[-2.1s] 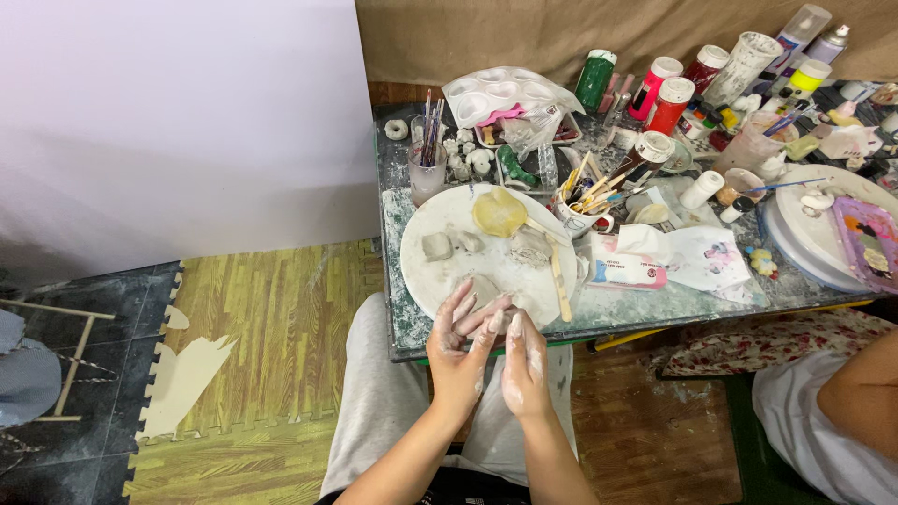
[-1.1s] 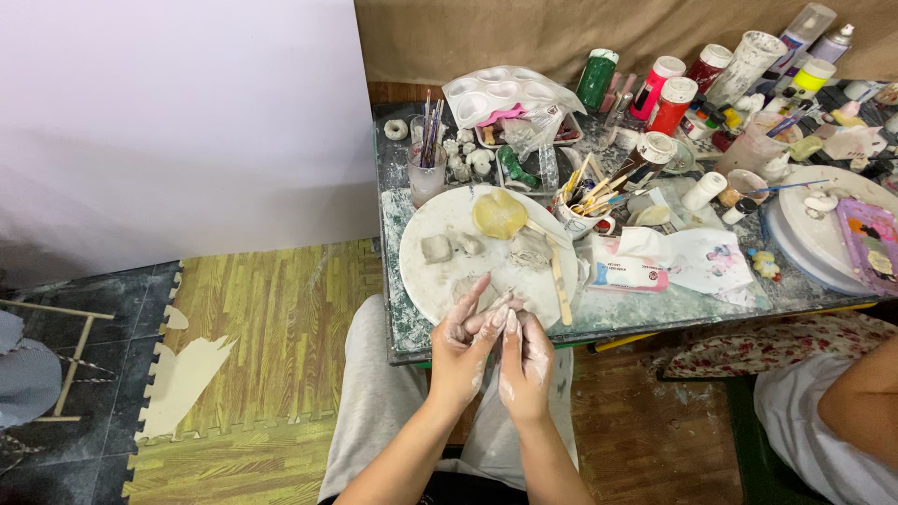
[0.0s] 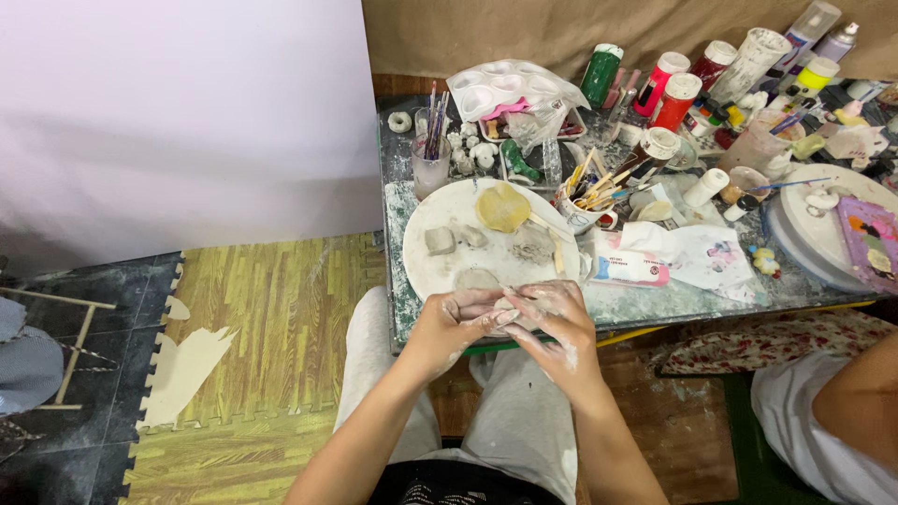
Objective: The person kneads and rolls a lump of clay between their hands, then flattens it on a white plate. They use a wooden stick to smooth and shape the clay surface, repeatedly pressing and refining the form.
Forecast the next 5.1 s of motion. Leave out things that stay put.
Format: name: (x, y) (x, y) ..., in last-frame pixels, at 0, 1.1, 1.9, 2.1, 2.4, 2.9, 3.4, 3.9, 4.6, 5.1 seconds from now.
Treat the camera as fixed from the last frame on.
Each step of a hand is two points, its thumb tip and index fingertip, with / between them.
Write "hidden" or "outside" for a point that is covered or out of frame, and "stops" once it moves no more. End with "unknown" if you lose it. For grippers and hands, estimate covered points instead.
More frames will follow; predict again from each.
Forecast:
small grey clay lump: (504, 309) (494, 326) (494, 320) (498, 320) (495, 326) (501, 319) (505, 324) (500, 316) hidden hidden
left hand: (498, 319)/(505, 298) (485, 320)/(499, 331) (485, 310)/(501, 325) (488, 320)/(497, 315) (490, 325)/(498, 315) (495, 319)/(505, 308) (497, 313)/(505, 305) (490, 313)/(503, 303) (483, 314)/(493, 312) (488, 310)/(497, 299)
right hand: (506, 332)/(511, 299) (490, 346)/(492, 310) (488, 340)/(495, 306) (492, 338)/(501, 311) (493, 341)/(507, 307) (507, 333)/(501, 318) (510, 323)/(500, 301) (511, 322)/(504, 300) (498, 325)/(481, 309) (504, 323)/(485, 312)

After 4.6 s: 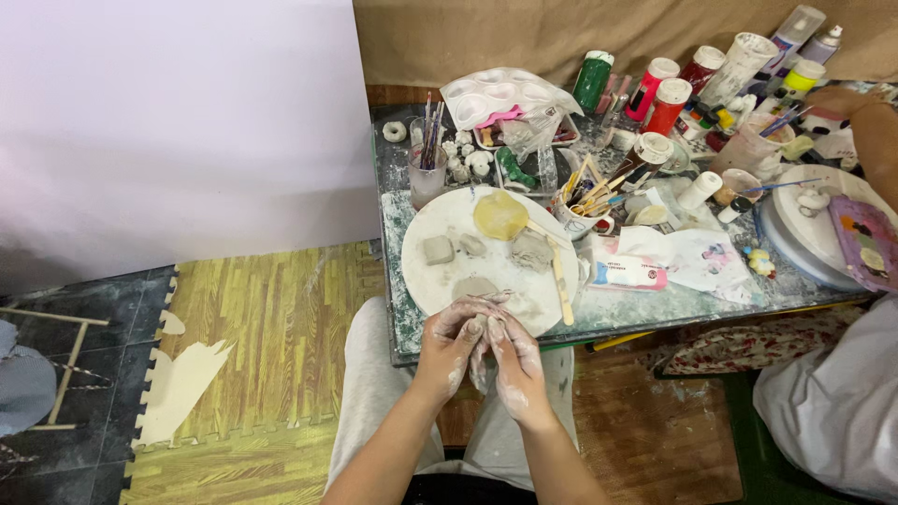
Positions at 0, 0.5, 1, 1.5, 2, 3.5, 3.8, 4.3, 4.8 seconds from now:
small grey clay lump: hidden hidden (489, 317) (500, 324) (500, 328) (490, 346) (494, 343) (492, 335) (486, 316)
left hand: (482, 318)/(492, 317) (488, 315)/(497, 303) (489, 318)/(489, 285) (503, 329)/(500, 298) (498, 331)/(506, 329) (479, 324)/(498, 309) (486, 322)/(507, 304) (485, 315)/(504, 286) (483, 319)/(491, 312)
right hand: (498, 330)/(481, 313) (504, 327)/(485, 316) (506, 337)/(534, 301) (496, 342)/(509, 327) (489, 350)/(508, 326) (479, 367)/(492, 328) (483, 362)/(494, 328) (480, 354)/(493, 324) (484, 340)/(495, 313)

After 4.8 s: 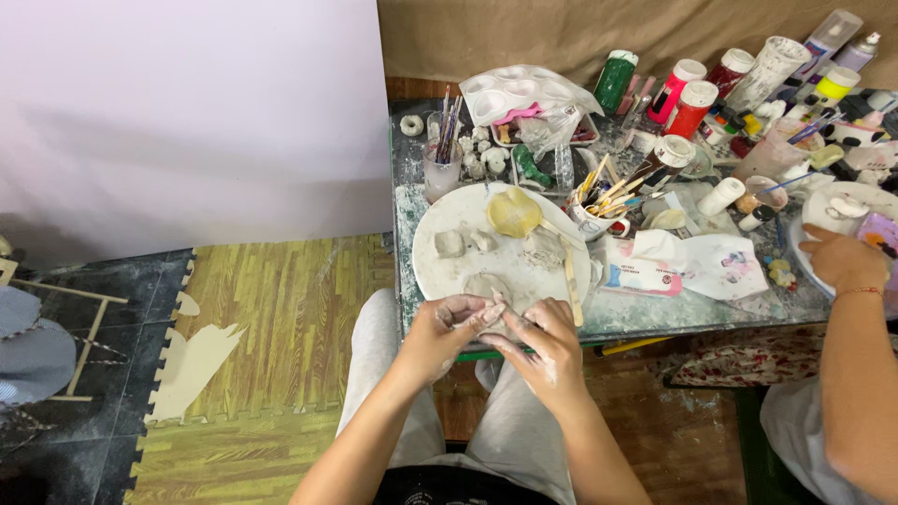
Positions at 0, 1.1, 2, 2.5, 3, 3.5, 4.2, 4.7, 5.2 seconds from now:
small grey clay lump: (494, 314) (505, 324) (511, 311) (515, 316) (509, 317) (504, 324) (519, 326) (550, 316) (499, 261)
left hand: (490, 317)/(498, 310) (499, 319)/(515, 323) (498, 308)/(516, 306) (504, 320)/(515, 309) (501, 320)/(510, 316) (498, 321)/(504, 314) (512, 332)/(516, 334) (485, 305)/(483, 290) (464, 302)/(454, 269)
right hand: (491, 338)/(503, 311) (502, 338)/(517, 314) (523, 334)/(541, 316) (503, 337)/(531, 304) (500, 347)/(518, 309) (503, 347)/(518, 308) (505, 351)/(521, 316) (532, 327)/(544, 300) (499, 275)/(498, 247)

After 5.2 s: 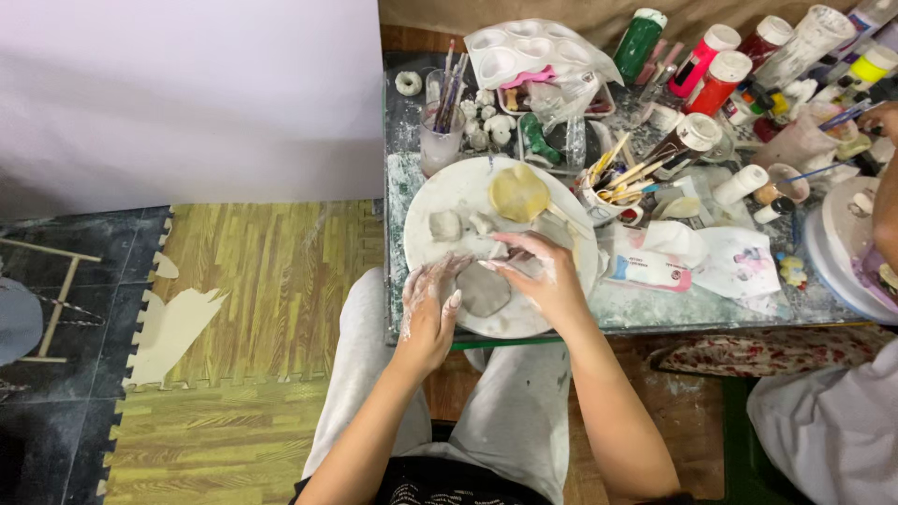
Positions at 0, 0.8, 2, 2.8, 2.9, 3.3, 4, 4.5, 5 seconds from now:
small grey clay lump: (497, 252) (466, 249) (461, 250) (474, 249) (477, 250) (473, 250) (467, 255) (466, 252) (470, 263)
left hand: (457, 293)/(448, 256) (450, 286)/(445, 246) (457, 270)/(443, 236) (462, 275)/(456, 238) (464, 277)/(458, 240) (456, 283)/(448, 240) (456, 288)/(444, 237) (449, 288)/(441, 243) (449, 287)/(442, 246)
right hand: (496, 267)/(496, 237) (481, 297)/(471, 253) (476, 307)/(474, 244) (500, 301)/(500, 242) (503, 301)/(502, 242) (498, 297)/(490, 243) (485, 292)/(478, 231) (490, 295)/(488, 239) (492, 298)/(498, 242)

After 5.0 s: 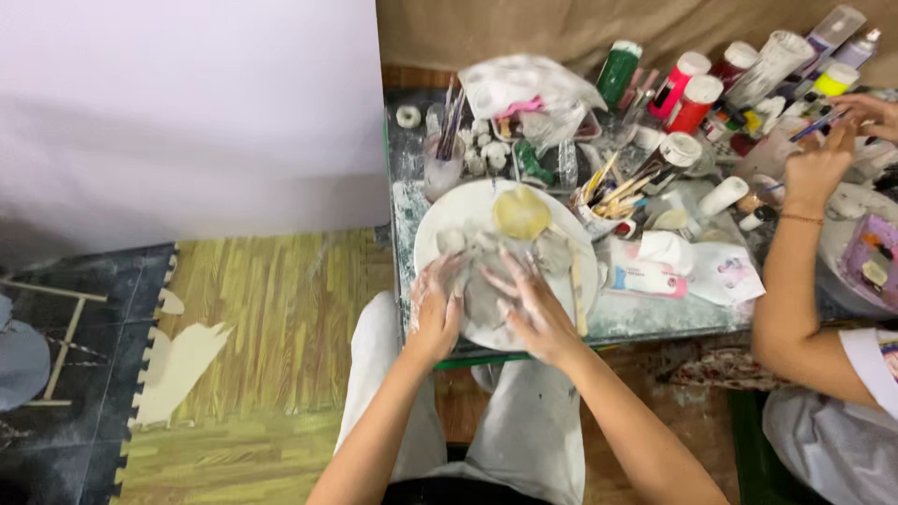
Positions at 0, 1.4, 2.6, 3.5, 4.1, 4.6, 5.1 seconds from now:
small grey clay lump: (478, 264) (472, 244) (474, 252) (479, 251) (479, 253) (475, 253) (487, 256)
left hand: (459, 288)/(450, 248) (461, 230)/(460, 188) (453, 286)/(454, 250) (470, 284)/(458, 245) (482, 290)/(473, 247) (487, 301)/(477, 260) (498, 306)/(476, 257)
right hand: (502, 296)/(505, 242) (500, 224)/(493, 200) (495, 293)/(490, 239) (491, 287)/(498, 249) (493, 306)/(495, 246) (483, 297)/(502, 233) (506, 300)/(532, 237)

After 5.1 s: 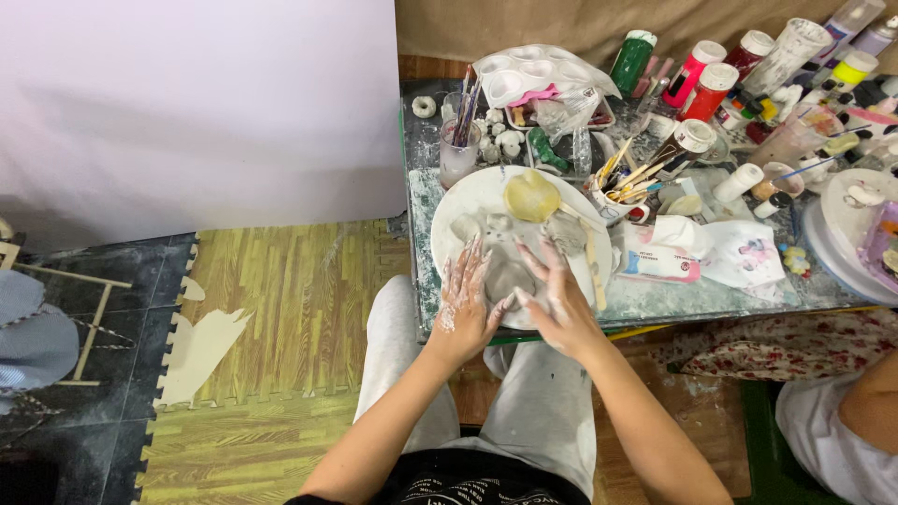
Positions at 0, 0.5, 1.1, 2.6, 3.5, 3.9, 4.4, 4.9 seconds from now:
small grey clay lump: (497, 251) (501, 261) (502, 271) (493, 252) stops
flat wooden sculpting stick: (595, 271) (595, 271) (595, 271) (585, 223) (593, 229) (576, 229) (563, 219) (562, 228)
left hand: (508, 300)/(487, 252) (503, 307)/(488, 257) (500, 319)/(485, 266) (481, 265)/(482, 232) (488, 276)/(494, 246) (494, 276)/(484, 237) (493, 275)/(481, 236) (477, 272)/(473, 225)
right hand: (516, 293)/(542, 231) (514, 292)/(533, 233) (521, 291)/(550, 238) (583, 279)/(598, 257) (610, 268)/(612, 266) (573, 262)/(574, 264) (540, 252)/(539, 242) (542, 262)/(539, 251)

